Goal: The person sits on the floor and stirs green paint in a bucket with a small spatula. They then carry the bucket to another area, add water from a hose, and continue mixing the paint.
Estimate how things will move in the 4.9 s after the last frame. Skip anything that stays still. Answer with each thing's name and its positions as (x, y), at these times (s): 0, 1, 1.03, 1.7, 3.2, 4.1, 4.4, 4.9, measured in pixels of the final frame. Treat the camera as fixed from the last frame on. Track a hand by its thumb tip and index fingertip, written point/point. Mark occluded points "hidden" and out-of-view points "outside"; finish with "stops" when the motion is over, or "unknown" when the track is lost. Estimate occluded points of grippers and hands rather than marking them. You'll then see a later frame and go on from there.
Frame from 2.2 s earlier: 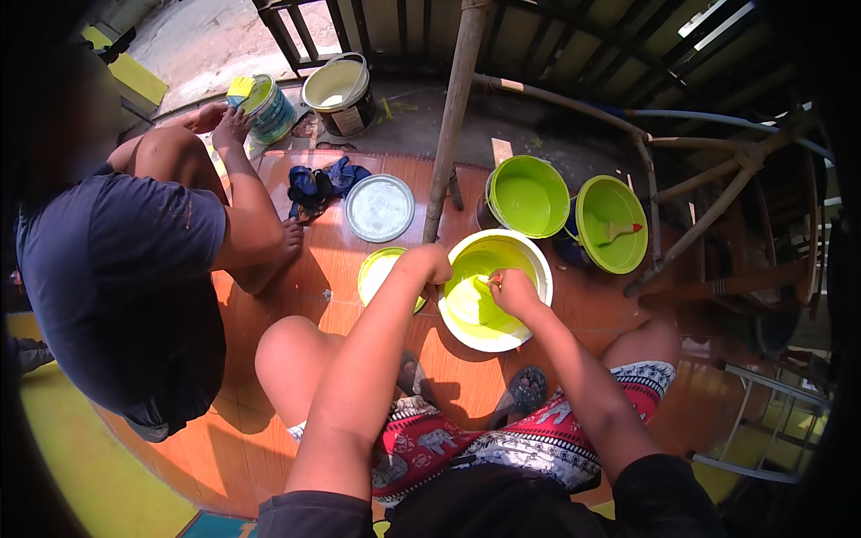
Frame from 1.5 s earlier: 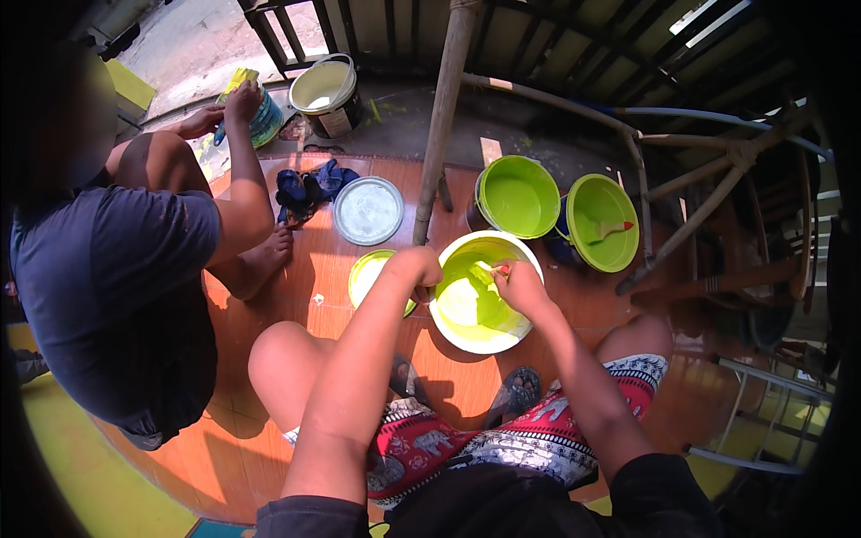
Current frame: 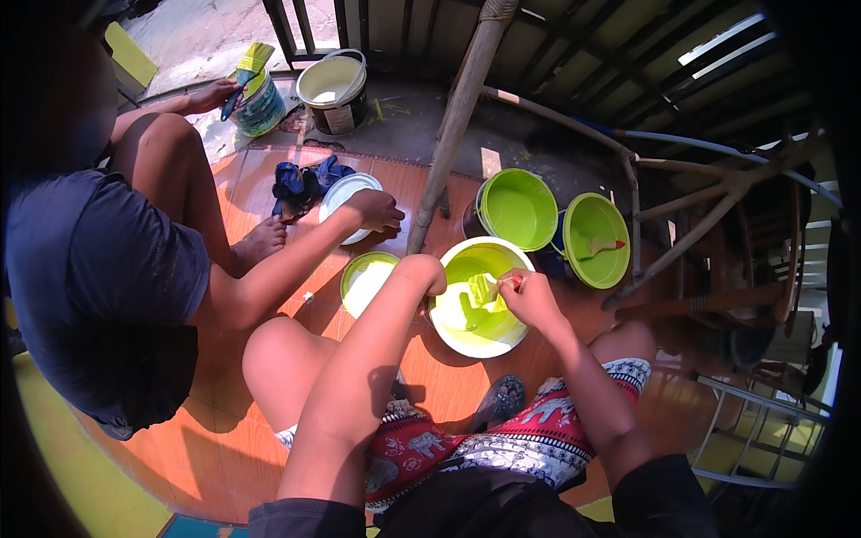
paintbrush with red-tipped handle: (490, 286) (521, 206) (523, 206) (537, 288) (474, 279) (462, 301) (476, 289) (480, 314)
right hand: (505, 286)/(505, 283) (524, 206)/(526, 203) (529, 204)/(529, 202) (565, 302)/(556, 285) (483, 283)/(482, 276) (475, 309)/(468, 301) (492, 301)/(485, 293) (492, 321)/(488, 311)

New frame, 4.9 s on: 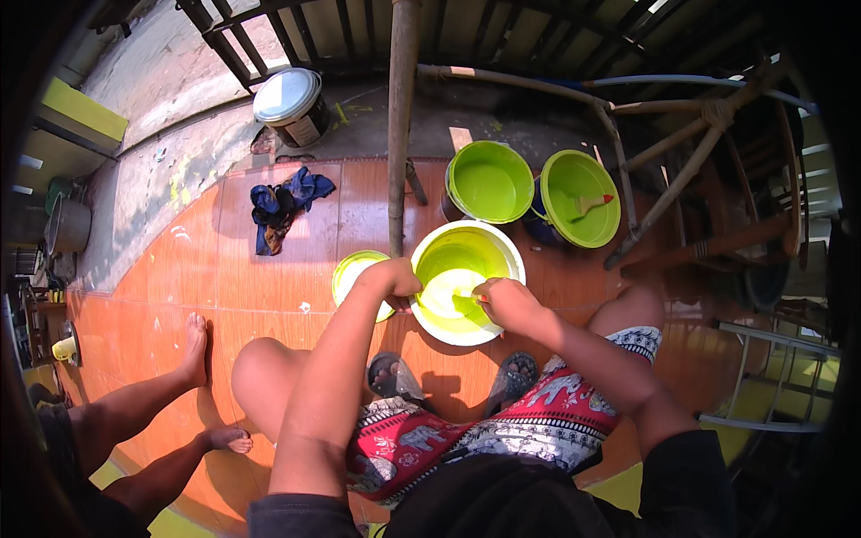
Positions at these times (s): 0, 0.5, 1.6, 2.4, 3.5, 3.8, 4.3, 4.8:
paintbrush with red-tipped handle: (470, 299) (464, 265) (483, 187) (540, 180) (469, 280) (470, 279) (465, 281) (462, 279)
right hand: (484, 304)/(478, 294) (471, 277)/(469, 268) (486, 186)/(487, 180) (568, 177)/(562, 173) (476, 281)/(478, 276) (476, 281)/(478, 277) (473, 283)/(474, 277) (471, 285)/(471, 280)

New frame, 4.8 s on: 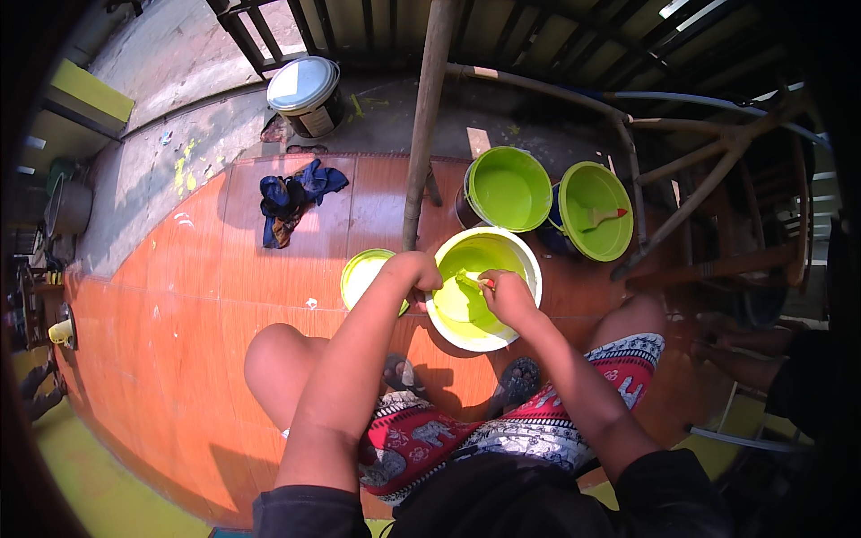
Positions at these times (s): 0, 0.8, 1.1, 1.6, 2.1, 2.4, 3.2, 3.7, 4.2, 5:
paintbrush with red-tipped handle: (475, 281) (479, 281) (481, 284) (525, 255) (505, 290) (479, 283) (500, 290) stops
white bucket lid with green-coated underside: (367, 278) (367, 278) (367, 278) (367, 278) (367, 278) (367, 278) (367, 278) (362, 272) (527, 168) (492, 183)
left hand: (436, 284)/(433, 297) (432, 284)/(432, 296) (432, 284)/(432, 294) (433, 284)/(434, 290) (431, 281)/(429, 290) (433, 281)/(433, 289) (343, 308)/(334, 310) (332, 288)/(329, 290) (526, 250)/(526, 236) (505, 216)/(502, 214)
right hand: (485, 288)/(484, 283) (490, 288)/(489, 284) (492, 291)/(492, 285) (554, 255)/(550, 257) (512, 273)/(520, 269) (492, 282)/(497, 284) (531, 298)/(535, 289) (548, 279)/(551, 267) (604, 221)/(596, 221) (574, 221)/(570, 225)

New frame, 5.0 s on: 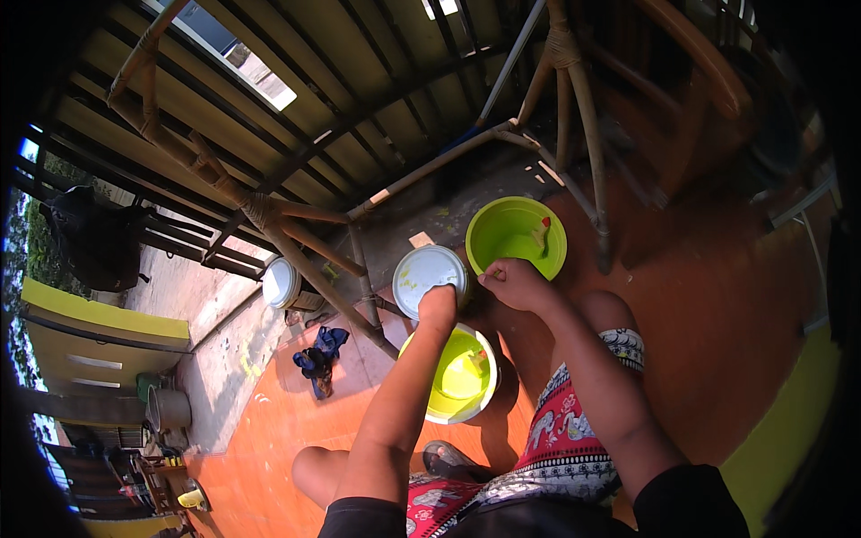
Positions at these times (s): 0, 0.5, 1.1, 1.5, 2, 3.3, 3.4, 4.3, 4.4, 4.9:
white-rimmed paint bucket: (453, 375) (453, 375) (453, 375) (453, 375) (453, 375) outside outside hidden hidden hidden
paintbrush with red-tipped handle: (475, 362) (475, 362) (475, 362) (475, 362) (475, 362) (475, 362) (475, 362) outside (692, 535) (766, 472)
white bucket lid with green-coated underside: (429, 281) (434, 281) (424, 283) (420, 286) (423, 284) (411, 287) stops
left hand: (449, 301)/(450, 299) (394, 279)/(398, 280) (393, 284)/(388, 286) (431, 272)/(397, 254) (398, 275)/(393, 271) outside/(231, 516) outside/(199, 526) unknown
right hand: (480, 279)/(488, 279) (465, 283)/(472, 296) (454, 280)/(459, 289) (404, 255)/(423, 219) (413, 263)/(433, 241) outside/(475, 526) outside unknown

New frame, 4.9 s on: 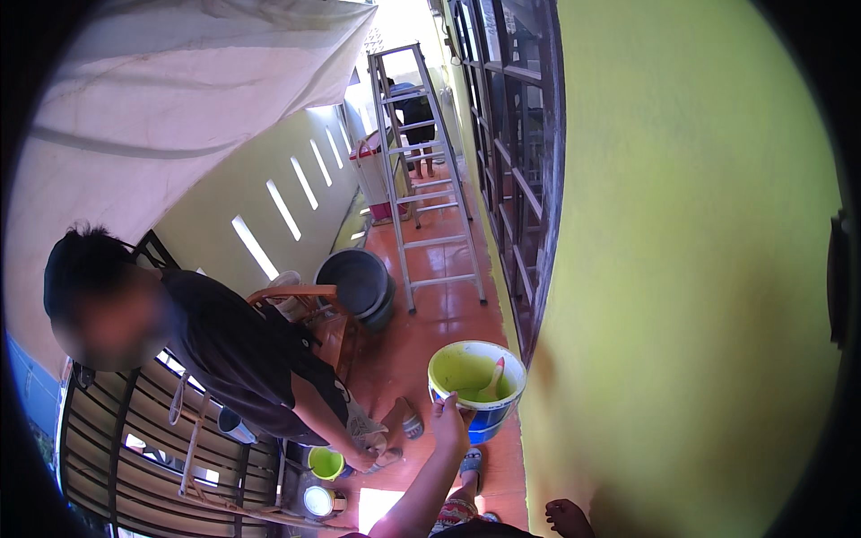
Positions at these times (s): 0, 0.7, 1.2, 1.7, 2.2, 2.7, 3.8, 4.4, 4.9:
white-rimmed paint bucket: (476, 386) (420, 264) (373, 253) (290, 241) (263, 236) (259, 242) (269, 214) (288, 201) (315, 181)
paintbrush with red-tipped handle: (492, 382) (447, 309) (398, 320) (302, 304) (271, 293) (274, 309) (292, 274) (320, 259) (349, 236)
left hand: (451, 393)/(453, 393) (404, 272)/(404, 275) (353, 263)/(356, 268) (270, 254)/(276, 256) (245, 246)/(250, 249) (244, 249)/(248, 253) (254, 220)/(259, 222) (269, 210)/(276, 210) (295, 189)/(302, 188)
right hand: (548, 505)/(547, 503) (511, 356)/(510, 364) (463, 279)/(462, 286) (405, 251)/(406, 260) (367, 225)/(368, 233) (351, 216)/(352, 222) (340, 203)/(341, 209) (371, 215)/(371, 220) (361, 196)/(360, 202)

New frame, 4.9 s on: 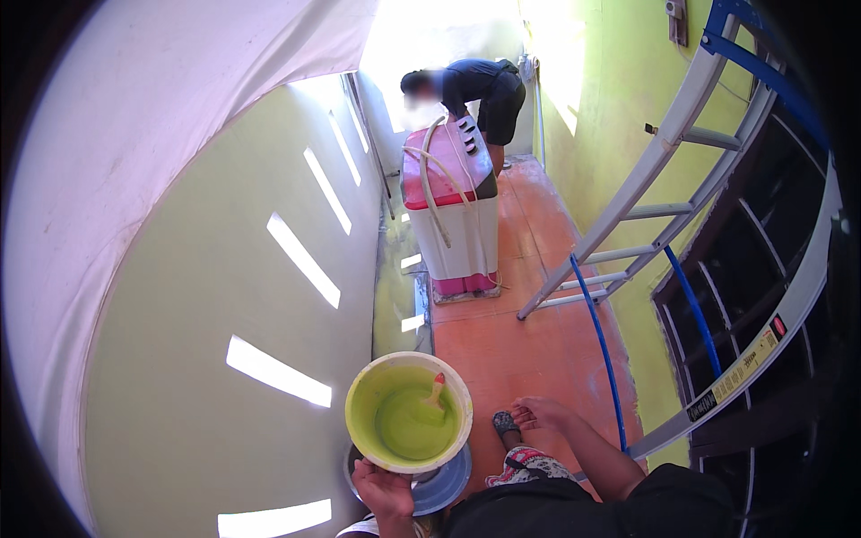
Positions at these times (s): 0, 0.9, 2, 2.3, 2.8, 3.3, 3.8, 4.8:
white-rimmed paint bucket: (409, 412) (436, 284) (338, 189) (345, 174) (357, 162) (361, 155) (370, 141) (378, 145)
paintbrush with red-tipped handle: (435, 397) (461, 276) (354, 183) (361, 170) (368, 159) (372, 154) (381, 141) (388, 146)
left hand: (354, 460)/(375, 446) (375, 308)/(401, 303) (313, 198)/(319, 202) (320, 182)/(326, 184) (335, 169)/(340, 172) (340, 159)/(346, 163) (348, 140)/(354, 145) (361, 143)/(366, 148)
right hand: (520, 398)/(515, 406) (492, 284)/(489, 288) (415, 216)/(411, 223) (413, 212)/(410, 219) (402, 209)/(401, 216) (393, 186)/(390, 191) (395, 165)/(392, 171) (403, 146)/(402, 151)

